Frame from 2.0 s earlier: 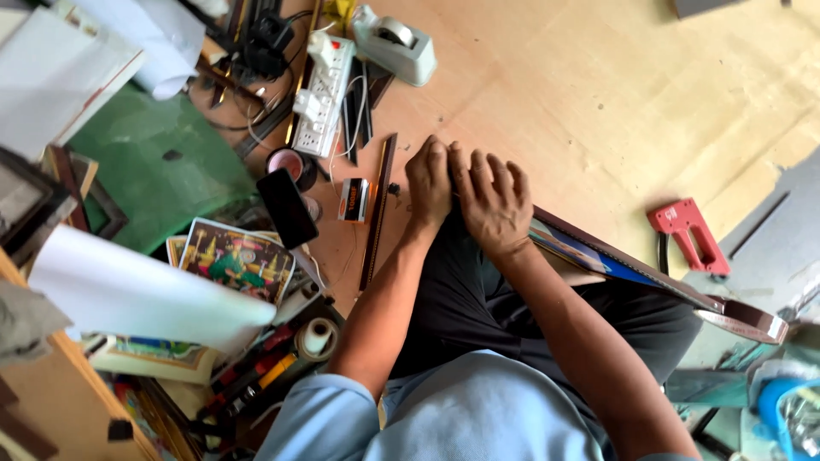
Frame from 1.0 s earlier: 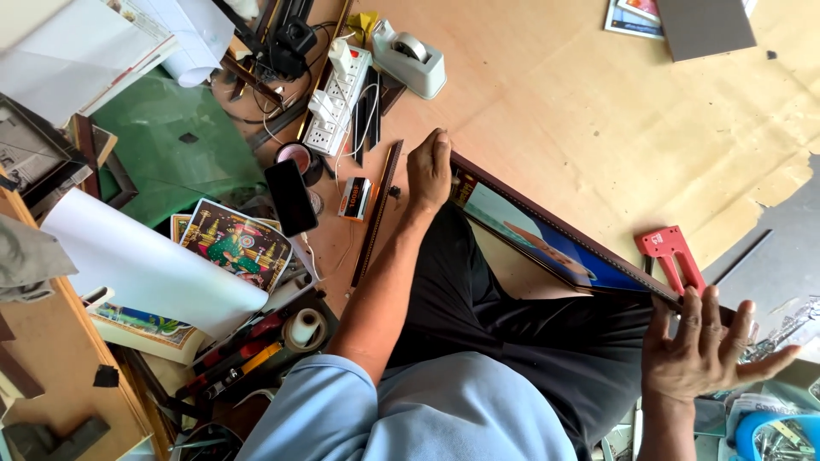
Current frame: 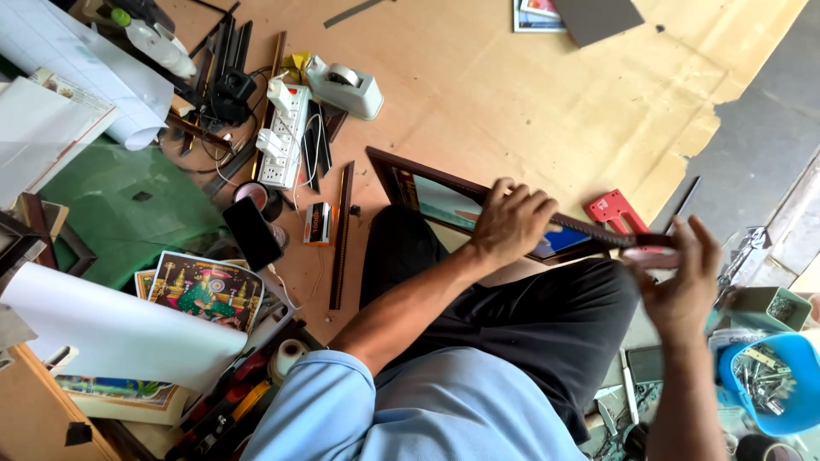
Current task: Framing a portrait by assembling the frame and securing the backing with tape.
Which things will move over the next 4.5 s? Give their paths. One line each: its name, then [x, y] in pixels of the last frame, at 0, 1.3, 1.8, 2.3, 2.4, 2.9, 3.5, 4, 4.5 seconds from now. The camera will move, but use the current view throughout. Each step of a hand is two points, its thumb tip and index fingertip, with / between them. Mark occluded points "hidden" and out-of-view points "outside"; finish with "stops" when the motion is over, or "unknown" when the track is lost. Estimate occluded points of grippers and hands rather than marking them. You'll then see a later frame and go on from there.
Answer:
framed portrait with maroon border: [487, 215] [504, 214] [504, 212] [500, 214] [500, 213] [501, 213] [540, 224] [585, 230] [581, 234]
maroon tape roll: [653, 252] [520, 182] [558, 203] hidden hidden hidden hidden [781, 292] [771, 288]
left hand: [563, 225]/[548, 204] [429, 178]/[436, 167] [427, 180]/[430, 171] [437, 186]/[434, 172] [434, 186]/[435, 173] [422, 161]/[448, 154] [489, 205]/[483, 174] [506, 207]/[498, 177] [505, 218]/[509, 190]
right hand: [633, 253]/[671, 222] [545, 200]/[552, 174] [555, 202]/[534, 184] [558, 225]/[514, 197] [562, 224]/[513, 196] [547, 215]/[512, 190] [592, 227]/[576, 204] [723, 281]/[729, 268] [706, 278]/[721, 264]

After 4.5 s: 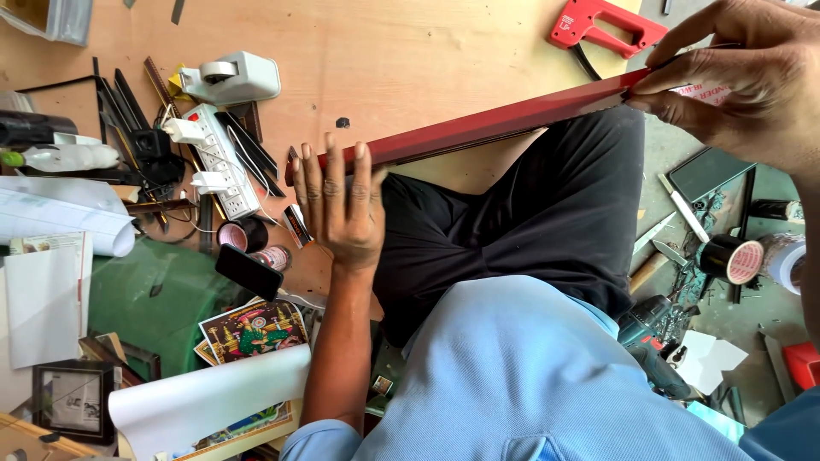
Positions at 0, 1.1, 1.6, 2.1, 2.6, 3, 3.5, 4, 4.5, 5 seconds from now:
framed portrait with maroon border: [474, 134] [433, 133] [423, 134] [415, 141] [402, 157] [395, 157] [413, 157] [418, 160] [419, 153] [426, 142]
maroon tape roll: [705, 87] [650, 56] [621, 64] [617, 71] [609, 80] [621, 81] [636, 83] stops
left hand: [387, 168]/[364, 143] [591, 115]/[609, 61] [382, 147]/[343, 121] [289, 163]/[299, 158] [293, 164]/[303, 172] [287, 163]/[303, 177] [295, 167]/[275, 149] [299, 166]/[303, 153] [303, 155]/[321, 166] [289, 146]/[309, 125]
right hand: [630, 110]/[637, 84] [596, 93]/[664, 31] [583, 82]/[584, 69] [580, 97]/[578, 86] [522, 143]/[534, 116] [518, 143]/[528, 115] [504, 154]/[495, 131] [434, 162]/[432, 148] [393, 159]/[391, 147] [370, 149]/[365, 141]

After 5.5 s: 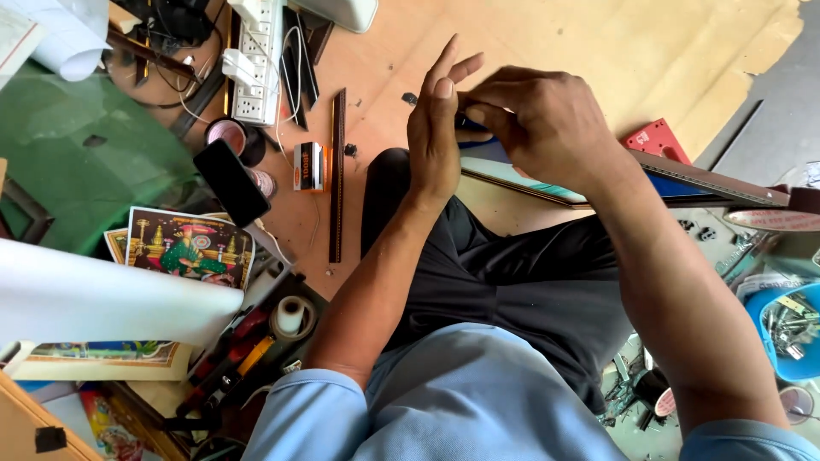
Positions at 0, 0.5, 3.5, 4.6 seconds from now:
framed portrait with maroon border: [589, 173] [622, 167] [632, 181] [599, 177]
maroon tape roll: [776, 211] [776, 211] outside outside
white utility knife: hidden hidden [804, 240] [775, 231]
left hand: [439, 84]/[455, 36] [439, 68]/[461, 89] outside/[819, 222] [791, 224]/[806, 207]
right hand: [480, 110]/[469, 101] [468, 108]/[478, 87] [749, 246]/[749, 238] [725, 232]/[725, 230]

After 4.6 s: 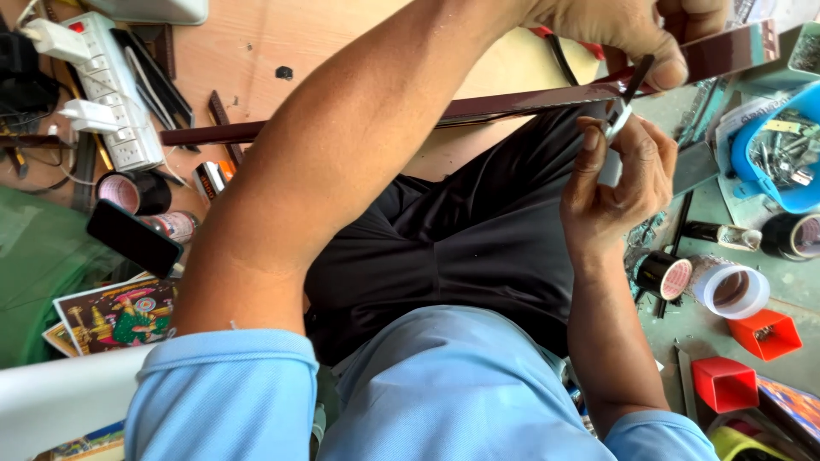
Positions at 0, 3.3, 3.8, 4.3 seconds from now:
framed portrait with maroon border: [442, 113] [396, 111] [396, 94] [320, 137]
maroon tape roll: [724, 54] [608, 307] [608, 307] hidden
left hand: [669, 89]/[683, 59] [269, 124]/[224, 78] [173, 62]/[171, 33] outside

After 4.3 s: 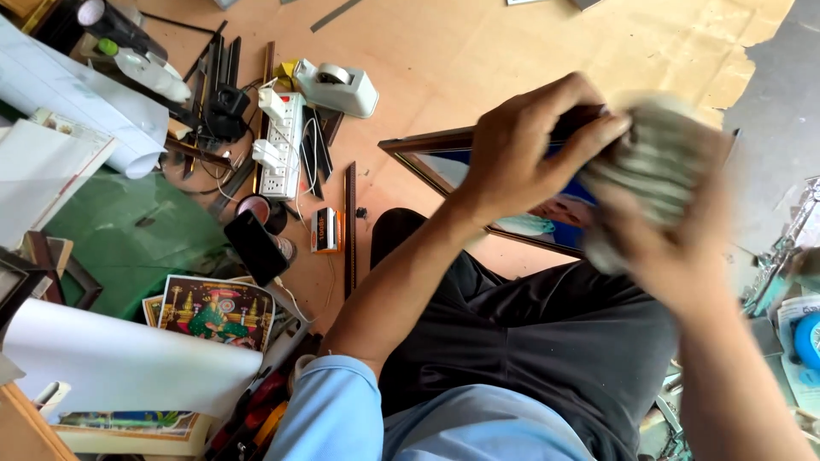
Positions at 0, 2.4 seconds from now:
striped cloth rag: [647, 173] [655, 232]
right hand: [607, 191]/[661, 133] [701, 235]/[687, 221]

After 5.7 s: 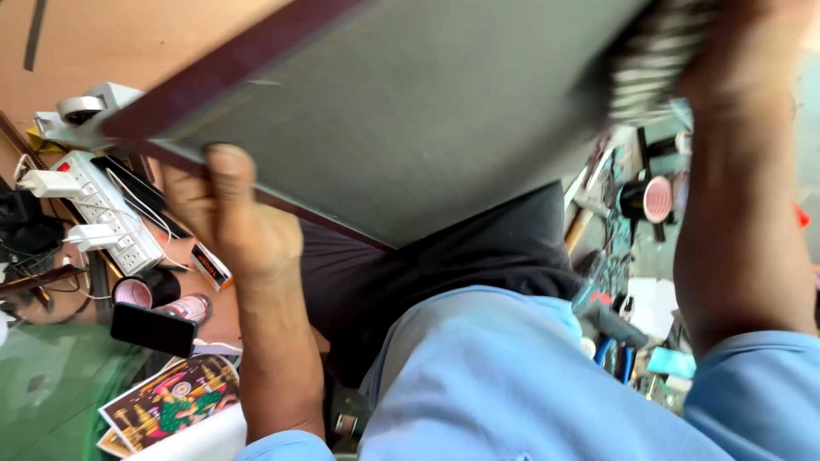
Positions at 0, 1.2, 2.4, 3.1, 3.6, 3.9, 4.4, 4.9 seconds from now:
framed portrait with maroon border: [410, 109] [396, 166] [411, 195] [409, 189] [406, 184] [422, 193] stops
striped cloth rag: [653, 64] [592, 57] [373, 229] hidden hidden hidden hidden hidden
black tape roll: [646, 199] [646, 199] [646, 199] [646, 199] [666, 192] [682, 186] [623, 141] [520, 167]
left hand: [230, 153]/[207, 113] [272, 276]/[268, 259] [230, 252]/[274, 225] [282, 226]/[296, 237] [280, 224]/[278, 238] [294, 224]/[284, 211] [582, 203]/[563, 136] [529, 187]/[521, 167]
right hand: outside outside [307, 276]/[280, 249] [580, 297]/[572, 280] [662, 197]/[679, 198] [694, 182]/[689, 189] [686, 150]/[656, 141] [566, 197]/[588, 184]

